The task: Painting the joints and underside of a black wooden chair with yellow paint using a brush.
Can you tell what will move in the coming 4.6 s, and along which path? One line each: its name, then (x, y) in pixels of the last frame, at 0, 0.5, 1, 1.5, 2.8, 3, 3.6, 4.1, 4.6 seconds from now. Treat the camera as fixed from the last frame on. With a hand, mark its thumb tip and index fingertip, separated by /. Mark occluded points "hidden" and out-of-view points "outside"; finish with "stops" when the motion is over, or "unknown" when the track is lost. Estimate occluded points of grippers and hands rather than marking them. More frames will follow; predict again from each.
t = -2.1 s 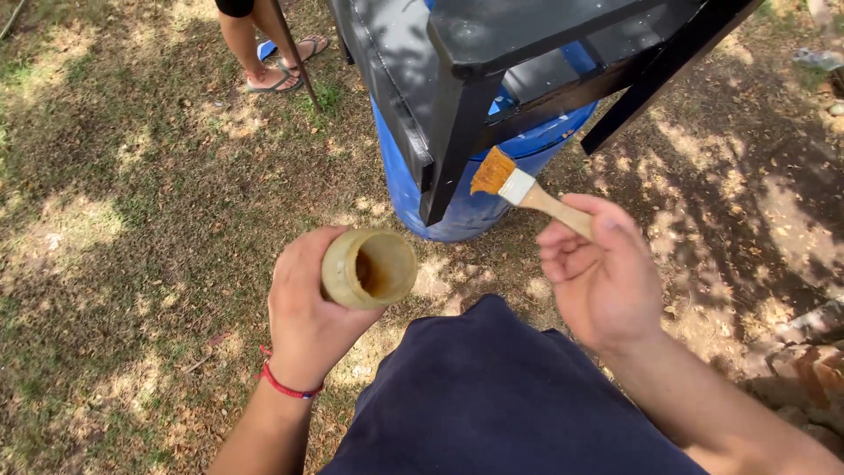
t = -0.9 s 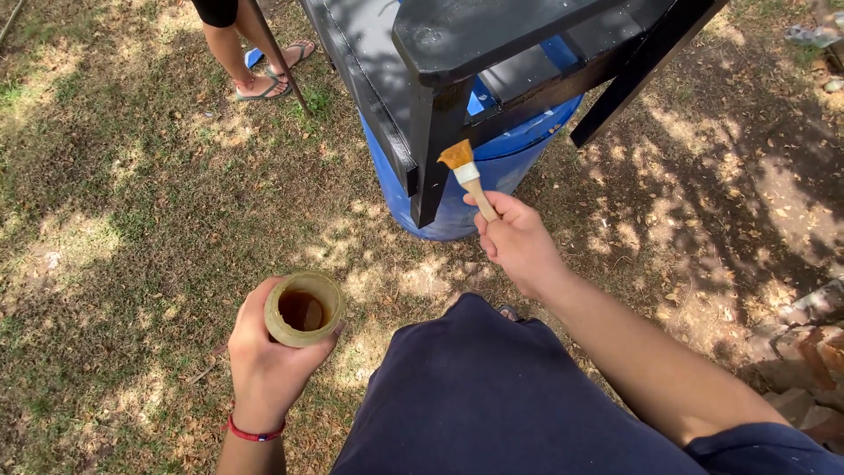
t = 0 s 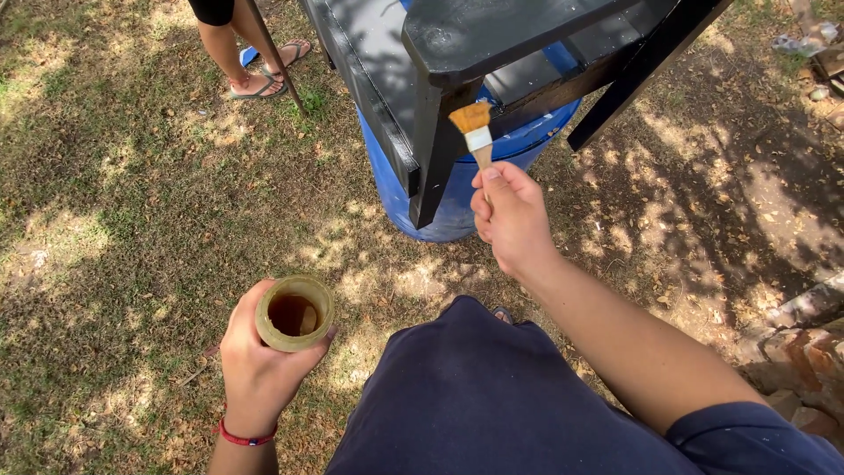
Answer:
wooden-handled paintbrush: (481, 149) (460, 198) (490, 137) (478, 159) (464, 174) (502, 144) (447, 208) (444, 190) (442, 227)
yellowish jar of paint: (295, 314) (289, 324) (294, 327) (293, 346) (300, 343) (303, 344) (305, 349) (296, 340) (303, 342)
left hand: (332, 334)/(287, 286) (330, 341)/(293, 298) (335, 340)/(304, 309) (337, 359)/(298, 320) (343, 356)/(301, 311) (344, 356)/(302, 312) (346, 356)/(301, 310) stops
right hand: (484, 173)/(474, 186) (470, 211)/(460, 221) (494, 158)/(482, 170) (483, 184)/(478, 190) (472, 186)/(460, 198) (502, 167)/(488, 173) (459, 219)/(462, 230) (454, 209)/(453, 204) (450, 238)/(440, 240)

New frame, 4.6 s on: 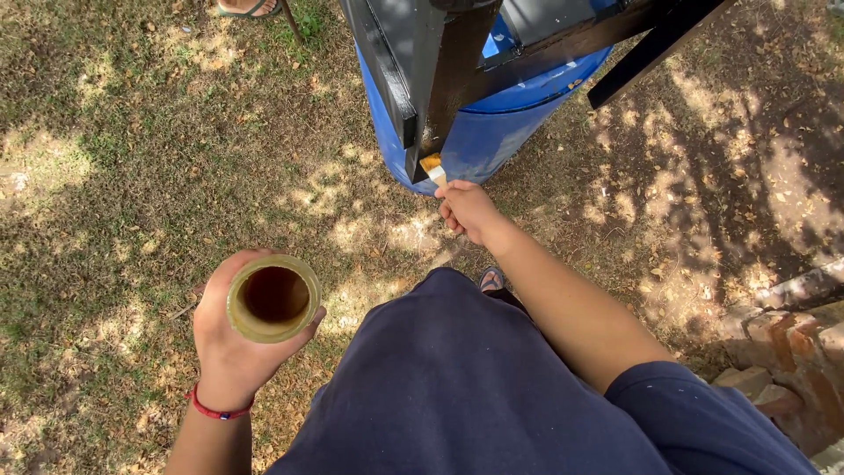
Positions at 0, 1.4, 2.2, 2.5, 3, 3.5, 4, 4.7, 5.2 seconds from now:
wooden-handled paintbrush: (439, 178) (408, 95) (442, 98) (422, 82) (431, 115) (445, 96) (519, 99) (481, 80) (438, 164)
yellowish jar of paint: (273, 298) (255, 303) (241, 305) (241, 305) (241, 292) (233, 294) (241, 291) (297, 302) (341, 351)
left hand: (322, 310)/(268, 257) (310, 315)/(259, 268) (295, 318)/(238, 269) (293, 314)/(240, 267) (295, 306)/(240, 254) (285, 308)/(229, 256) (295, 306)/(237, 253) (352, 304)/(285, 259) (389, 347)/(322, 307)
right hand: (447, 190)/(436, 191) (430, 112)/(402, 125) (457, 125)/(438, 142) (445, 118)/(416, 120) (441, 132)/(421, 162) (446, 120)/(427, 143) (516, 119)/(501, 151) (484, 100)/(477, 133) (443, 174)/(444, 195)

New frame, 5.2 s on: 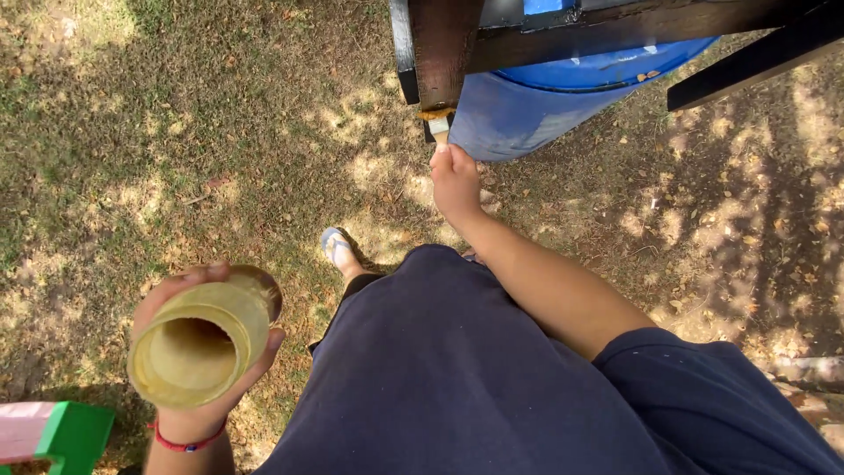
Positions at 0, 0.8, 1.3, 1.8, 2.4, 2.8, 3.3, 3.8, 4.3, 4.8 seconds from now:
wooden-handled paintbrush: (440, 133) (463, 114) (441, 152) (463, 128) (443, 109) (433, 141) (425, 156) (430, 145) (440, 154) (448, 158)
yellowish jar of paint: (208, 335) (148, 276) (139, 298) (131, 294) (117, 269) (69, 244) (83, 212) (114, 232) (112, 240) (133, 240)
left hand: (273, 342)/(203, 281) (216, 298)/(159, 221) (210, 320)/(140, 240) (208, 311)/(130, 237) (183, 296)/(117, 217) (143, 270)/(83, 190) (146, 251)/(94, 157) (149, 246)/(128, 181) (120, 199)/(130, 199) (144, 193)/(152, 199)
right hand: (443, 147)/(438, 171) (466, 133)/(452, 158) (440, 154)/(437, 176) (462, 151)/(444, 173) (442, 146)/(442, 162) (432, 163)/(432, 174) (424, 173)/(419, 183) (430, 149)/(426, 176) (440, 157)/(434, 182) (450, 172)/(441, 185)

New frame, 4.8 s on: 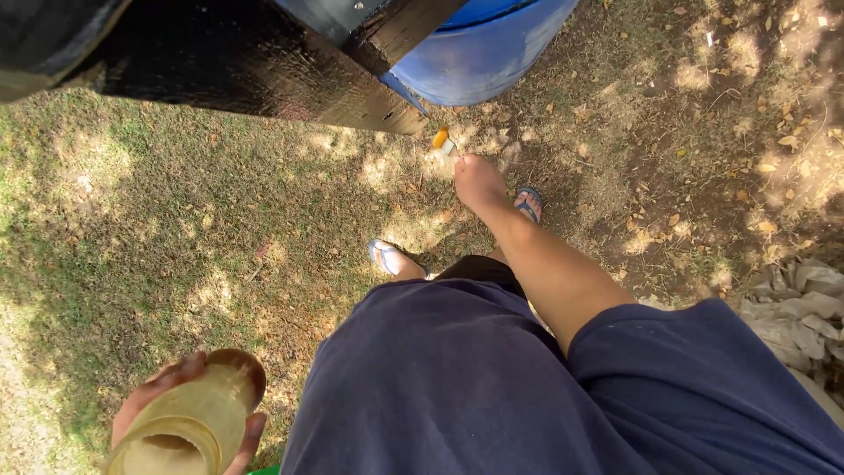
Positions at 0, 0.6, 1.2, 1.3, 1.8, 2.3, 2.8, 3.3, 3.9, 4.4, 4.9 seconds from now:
wooden-handled paintbrush: (450, 148) (436, 130) (440, 132) (439, 143) (449, 156) (431, 165) (428, 169) (435, 168) (417, 136) (440, 145) (406, 135)
yellowish jar of paint: (189, 420) (194, 415) (195, 413) (195, 413) (197, 415) (185, 436) (191, 431) (198, 432) (203, 420) (204, 419) (212, 442)
left hand: (173, 374)/(188, 367) (248, 443)/(187, 379) (253, 415)/(182, 366) (228, 399)/(180, 364) (190, 372)/(200, 367) (257, 436)/(174, 384) (185, 382)/(200, 380) (214, 415)/(176, 384) (181, 388)/(184, 373) (198, 375)/(209, 371) (278, 436)/(194, 390)
right hand: (459, 160)/(456, 179) (448, 150)/(447, 148) (447, 147)/(452, 163) (444, 148)/(446, 161) (451, 182)/(443, 195) (438, 180)/(431, 195) (429, 181)/(421, 189) (438, 182)/(433, 190) (426, 154)/(428, 177) (443, 151)/(446, 171) (428, 161)/(433, 191)

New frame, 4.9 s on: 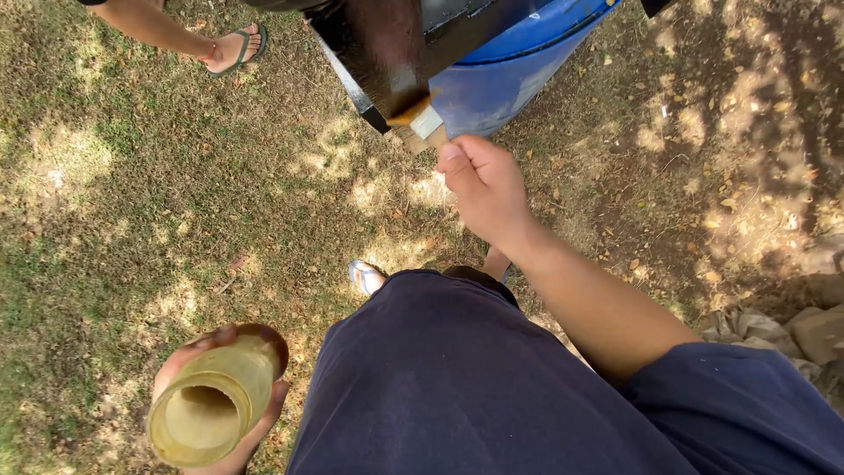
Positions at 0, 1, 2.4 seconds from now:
wooden-handled paintbrush: (430, 128) (427, 166) (432, 77)
yellowish jar of paint: (219, 393) (198, 447) (197, 367)
left hand: (281, 395)/(207, 341) (235, 433)/(191, 393) (255, 377)/(181, 323)
right hand: (446, 151)/(446, 179) (433, 178)/(432, 192) (461, 109)/(447, 164)

